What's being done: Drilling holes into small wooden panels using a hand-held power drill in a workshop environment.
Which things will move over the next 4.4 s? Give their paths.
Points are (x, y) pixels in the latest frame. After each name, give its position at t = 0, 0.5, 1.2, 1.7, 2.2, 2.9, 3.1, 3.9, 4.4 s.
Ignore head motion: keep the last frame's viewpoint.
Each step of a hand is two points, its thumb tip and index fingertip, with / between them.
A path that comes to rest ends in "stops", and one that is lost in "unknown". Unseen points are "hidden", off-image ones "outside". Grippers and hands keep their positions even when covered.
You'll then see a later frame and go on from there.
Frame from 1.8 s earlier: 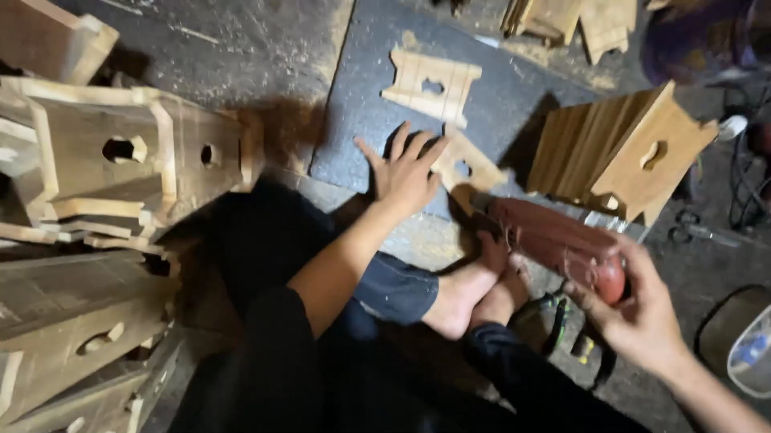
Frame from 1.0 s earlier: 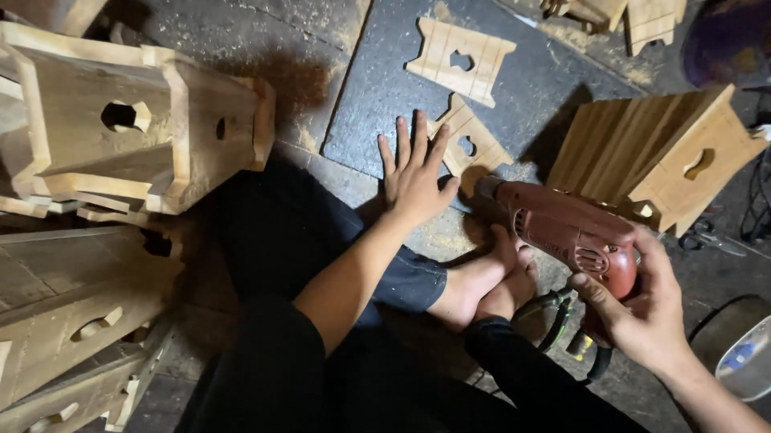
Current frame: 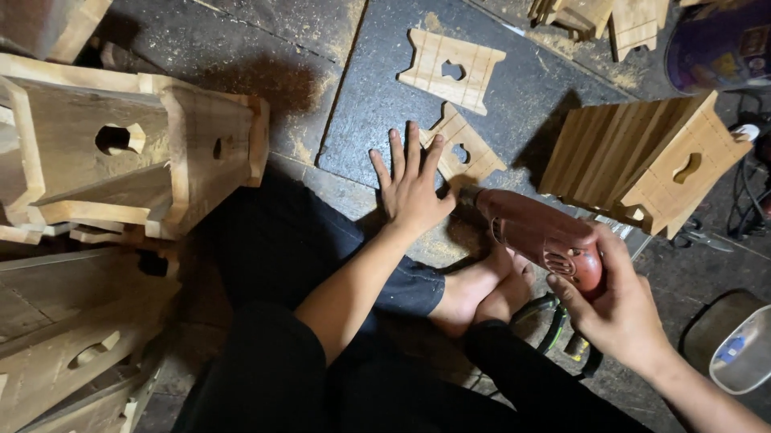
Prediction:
red power drill: (537, 232) (517, 228) (563, 203) (533, 205) (520, 203) (558, 215) (551, 221) (527, 226) (554, 233)
small wooden panel with cutout: (463, 153) (461, 153) (471, 171) (474, 169) (471, 168) (473, 167) (470, 166) stops
left hand: (453, 197)/(441, 135) (459, 217)/(438, 134) (439, 167)/(435, 136) (438, 177)/(442, 149) (443, 196)/(443, 145) (453, 189)/(449, 142) (449, 188)/(448, 142) (460, 210)/(444, 142) (456, 207)/(437, 142)
right hand: (554, 287)/(586, 221) (539, 282)/(547, 211) (575, 256)/(597, 188) (547, 250)/(564, 190) (537, 257)/(558, 178) (568, 258)/(589, 201) (561, 263)/(583, 205) (543, 274)/(562, 204) (573, 287)/(587, 220)

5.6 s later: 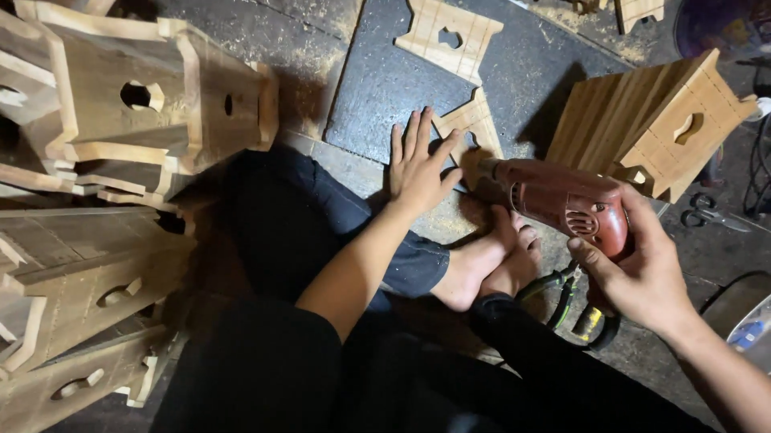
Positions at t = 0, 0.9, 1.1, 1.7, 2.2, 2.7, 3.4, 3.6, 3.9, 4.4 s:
red power drill: (561, 202) (548, 205) (538, 203) (555, 193) (533, 153) (519, 149) (505, 150) (530, 163) (538, 182) (525, 180)
left hand: (463, 172)/(461, 129) (460, 181)/(458, 134) (463, 187)/(458, 130) (460, 182)/(454, 127) (435, 140)/(437, 116) (437, 142)/(435, 116) (457, 149)/(433, 113) (449, 165)/(442, 109) (449, 162)/(443, 118) (457, 158)/(444, 115)
right hand: (577, 243)/(602, 184) (560, 246)/(580, 184) (554, 255)/(566, 185) (568, 237)/(591, 171) (543, 193)/(563, 131) (530, 190)/(546, 128) (516, 199)/(536, 125) (541, 207)/(559, 141) (547, 220)/(566, 159) (540, 229)/(562, 154)

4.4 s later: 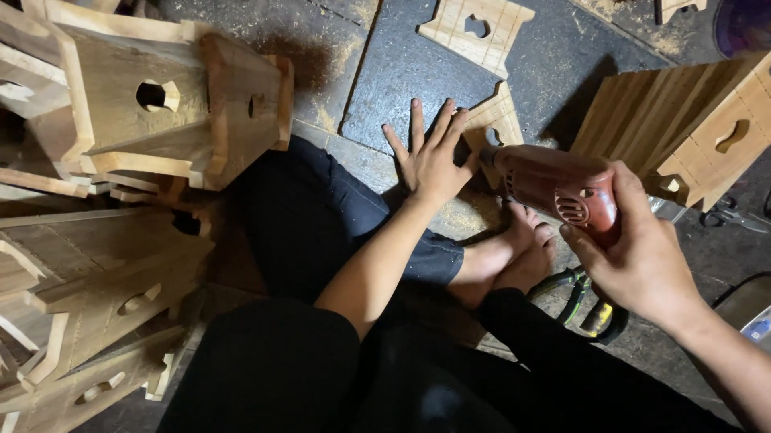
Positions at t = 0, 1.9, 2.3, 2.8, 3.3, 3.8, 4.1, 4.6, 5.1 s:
red power drill: (558, 188) (635, 207) (616, 213) (583, 216) (577, 211) (571, 211) (552, 204) (589, 199) (564, 154)
small wooden panel with cutout: (493, 135) (327, 0) stops
small wooden panel with cutout: (477, 26) (481, 33) (494, 136) (493, 136) (492, 134) (492, 134) (490, 133) (493, 133) (486, 130)
left hand: (479, 155)/(467, 110) (491, 74)/(478, 38) (474, 160)/(466, 105) (480, 176)/(463, 107) (482, 171)/(463, 107) (487, 177)/(461, 107) (486, 185)/(461, 106) (479, 176)/(460, 104) (456, 130)/(457, 99)
right hand: (571, 240)/(599, 162) (642, 257)/(689, 196) (626, 256)/(668, 195) (596, 258)/(632, 195) (591, 255)/(625, 192) (582, 258)/(608, 188) (570, 258)/(594, 179) (600, 250)/(616, 186) (575, 191)/(598, 133)

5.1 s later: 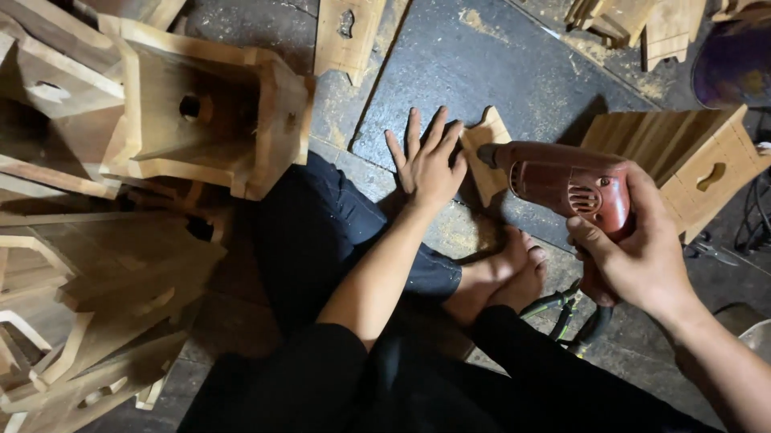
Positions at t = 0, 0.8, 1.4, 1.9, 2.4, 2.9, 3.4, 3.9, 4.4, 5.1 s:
red power drill: (566, 183) (543, 178) (566, 194) (567, 208) (559, 205) (580, 213) (628, 232) (598, 225) (573, 231) (564, 230)
small wooden panel with cutout: (489, 155) (489, 154) (492, 157) (495, 155) (494, 157) (495, 159) (488, 135) (484, 144) (487, 156) (487, 153)
left hand: (461, 153)/(464, 125) (466, 171)/(460, 128) (473, 177)/(470, 126) (472, 180)/(476, 133) (481, 181)/(475, 132) (479, 191)/(476, 136) (463, 173)/(470, 131) (480, 173)/(477, 129) (472, 189)/(480, 141) (483, 196)/(480, 138)
right hand: (575, 217)/(598, 166) (554, 224)/(587, 151) (574, 231)/(588, 186) (575, 244)/(591, 203) (567, 248)/(583, 192) (589, 256)/(611, 198) (634, 274)/(674, 219) (607, 267)/(642, 213) (585, 269)/(616, 214) (573, 274)/(590, 209)

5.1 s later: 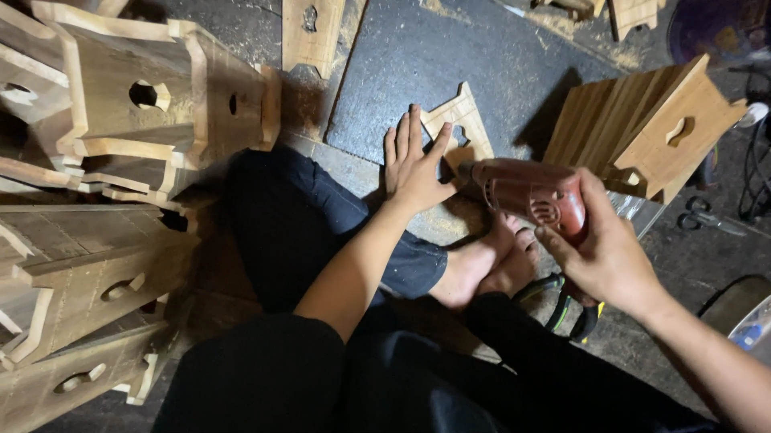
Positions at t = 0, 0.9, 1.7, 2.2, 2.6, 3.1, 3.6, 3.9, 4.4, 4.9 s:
red power drill: (531, 197) (521, 148) (490, 143) (492, 149) (528, 176) (519, 177) (505, 182) (545, 178) (663, 202) (627, 229)
small wooden panel with cutout: (460, 135) (455, 133) (454, 135) (457, 138) (464, 141) (464, 140) (462, 141) (462, 139) (447, 141) outside
left hand: (461, 178)/(451, 120) (424, 131)/(421, 110) (433, 145)/(423, 115) (438, 156)/(423, 111) (444, 162)/(425, 108) (446, 166)/(427, 110) (456, 179)/(425, 109) (453, 175)/(420, 107) (478, 167)/(432, 109) (359, 35)/outside
right hand: (543, 240)/(555, 174) (534, 189)/(556, 124) (503, 187)/(523, 113) (508, 195)/(524, 123) (536, 210)/(554, 153) (532, 216)/(562, 150) (520, 230)/(538, 151) (558, 229)/(576, 161) (661, 244)/(676, 229) (637, 277)/(682, 227)

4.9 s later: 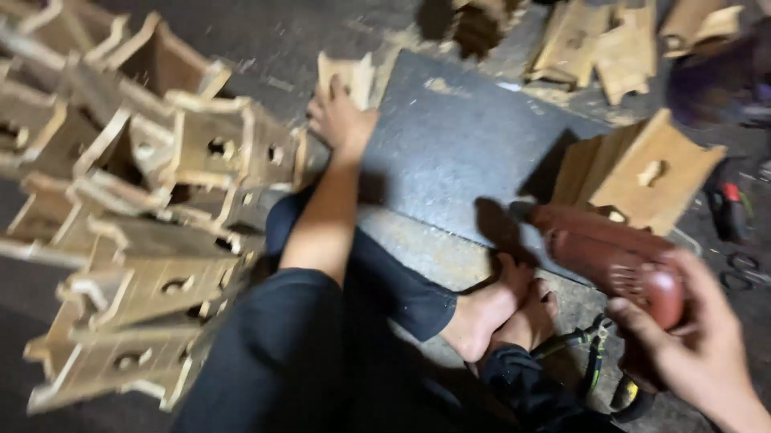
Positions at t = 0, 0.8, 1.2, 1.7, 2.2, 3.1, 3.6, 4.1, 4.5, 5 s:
red power drill: (605, 259) (550, 302) (553, 301) (573, 281) (552, 255) (536, 244) (523, 237) (513, 234) (519, 190) (492, 176)
small wooden panel with cutout: (652, 173) (652, 173) (662, 183) (439, 165) (460, 197) (477, 191) (477, 190) (478, 191) (472, 187) (471, 188)
left hand: (376, 109)/(339, 78) (714, 196)/(690, 102) (680, 206)/(681, 123) (439, 194)/(467, 154) (430, 214)/(461, 197) (467, 221)/(457, 179) (475, 233)/(456, 179) (475, 238)/(456, 177) (448, 190)/(448, 166) (452, 191)/(450, 166)
right hand: (618, 306)/(657, 257) (576, 347)/(573, 273) (576, 345)/(581, 274) (588, 326)/(608, 258) (568, 292)/(596, 239) (550, 279)/(578, 228) (535, 279)/(548, 213) (529, 273)/(533, 212) (528, 227)/(541, 183) (499, 204)/(510, 165)

